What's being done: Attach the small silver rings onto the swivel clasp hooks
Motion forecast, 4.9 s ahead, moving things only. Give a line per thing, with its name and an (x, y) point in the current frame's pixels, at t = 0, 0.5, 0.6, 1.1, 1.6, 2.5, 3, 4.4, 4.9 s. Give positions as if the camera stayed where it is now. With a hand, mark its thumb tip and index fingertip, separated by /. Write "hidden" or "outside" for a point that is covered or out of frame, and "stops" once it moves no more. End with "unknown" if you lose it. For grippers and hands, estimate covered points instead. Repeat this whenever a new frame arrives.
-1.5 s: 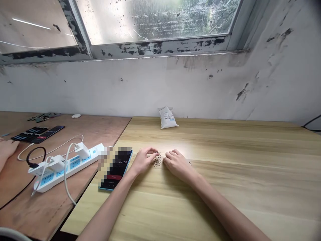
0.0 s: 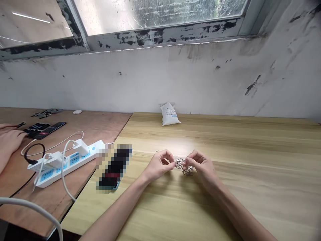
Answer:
silver swivel clasp hook: (184, 163) (177, 159) (179, 159) (178, 158) (178, 159) (177, 160) (178, 161) stops
right hand: (185, 157)/(190, 161) (184, 157)/(183, 158) (183, 158)/(182, 160) (182, 158)/(180, 161) (181, 159)/(182, 163) (180, 162)/(179, 163) (180, 162)/(178, 163) (178, 163)/(173, 164) (176, 161)/(177, 169)

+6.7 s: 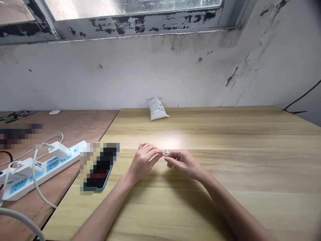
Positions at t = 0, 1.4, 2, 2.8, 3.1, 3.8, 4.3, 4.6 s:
silver swivel clasp hook: (166, 155) (180, 137) stops
small silver ring: (164, 154) (177, 136) stops
silver swivel clasp hook: hidden hidden hidden (170, 152) (166, 155) (162, 154) stops
small silver ring: hidden hidden hidden (145, 149) (150, 147) (159, 153) stops
left hand: (162, 154)/(163, 154) (153, 149)/(153, 151) (152, 147)/(151, 147) (146, 150)/(144, 152) (151, 147)/(148, 151) (160, 152)/(158, 153) stops
right hand: (165, 158)/(168, 166) (167, 153)/(169, 157) (169, 151)/(167, 153) (175, 153)/(168, 154) (170, 155)/(169, 158) (165, 155)/(164, 158) stops

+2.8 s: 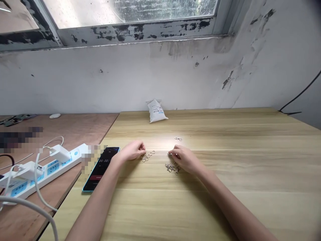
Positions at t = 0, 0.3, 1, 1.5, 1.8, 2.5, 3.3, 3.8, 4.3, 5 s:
silver swivel clasp hook: (170, 154) (166, 157) (162, 156) (162, 156) (163, 154) (162, 157) (163, 160) (162, 157) (163, 156) (162, 151)
small silver ring: (145, 151) (150, 150) (159, 155) (159, 154) (159, 153) (160, 156) (159, 160) (160, 155) (161, 155) (158, 150)
left hand: (146, 152)/(144, 154) (151, 149)/(148, 153) (160, 154)/(158, 155) (159, 156)/(158, 156) (158, 155)/(156, 155) (159, 157)/(159, 158) (159, 161)/(158, 163) (158, 155)/(160, 156) (159, 159)/(161, 155) (155, 151)/(156, 150)
right hand: (174, 155)/(168, 156) (170, 157)/(168, 160) (165, 157)/(164, 160) (165, 156)/(164, 159) (165, 155)/(165, 158) (166, 156)/(164, 160) (168, 158)/(167, 162) (161, 160)/(159, 157) (166, 156)/(163, 156) (168, 152)/(164, 152)

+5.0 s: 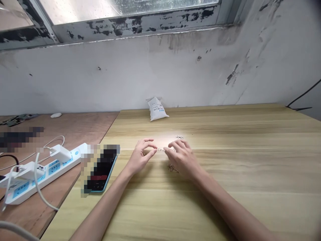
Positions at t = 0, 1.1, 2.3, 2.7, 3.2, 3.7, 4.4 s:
left hand: (156, 149)/(157, 149) (155, 152)/(156, 154) (157, 151)/(158, 153) stops
right hand: (169, 151)/(165, 150) (176, 148)/(172, 149) (171, 150)/(172, 155) (168, 152)/(166, 153) stops

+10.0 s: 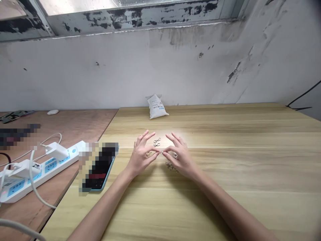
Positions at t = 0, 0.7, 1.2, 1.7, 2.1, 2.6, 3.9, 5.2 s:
silver swivel clasp hook: (162, 153) (170, 143) (164, 144) stops
small silver ring: (160, 153) (169, 143) (161, 142) stops
silver swivel clasp hook: hidden hidden hidden (173, 154) (174, 153) (168, 154) (163, 155) (163, 157)
small silver ring: hidden hidden hidden hidden (148, 151) (154, 150) (161, 155) (160, 157)
left hand: (158, 151)/(159, 152) (148, 151)/(149, 147) (148, 154)/(149, 151) (148, 154)/(149, 154) (149, 151)/(148, 152) (154, 151)/(154, 151) (162, 155)/(162, 156) (160, 157)/(158, 159)
right hand: (165, 153)/(164, 154) (172, 143)/(170, 144) (178, 155)/(175, 155) (177, 151)/(177, 157) (176, 154)/(177, 158) (169, 154)/(169, 156) (162, 158)/(159, 156) (165, 157)/(164, 162)

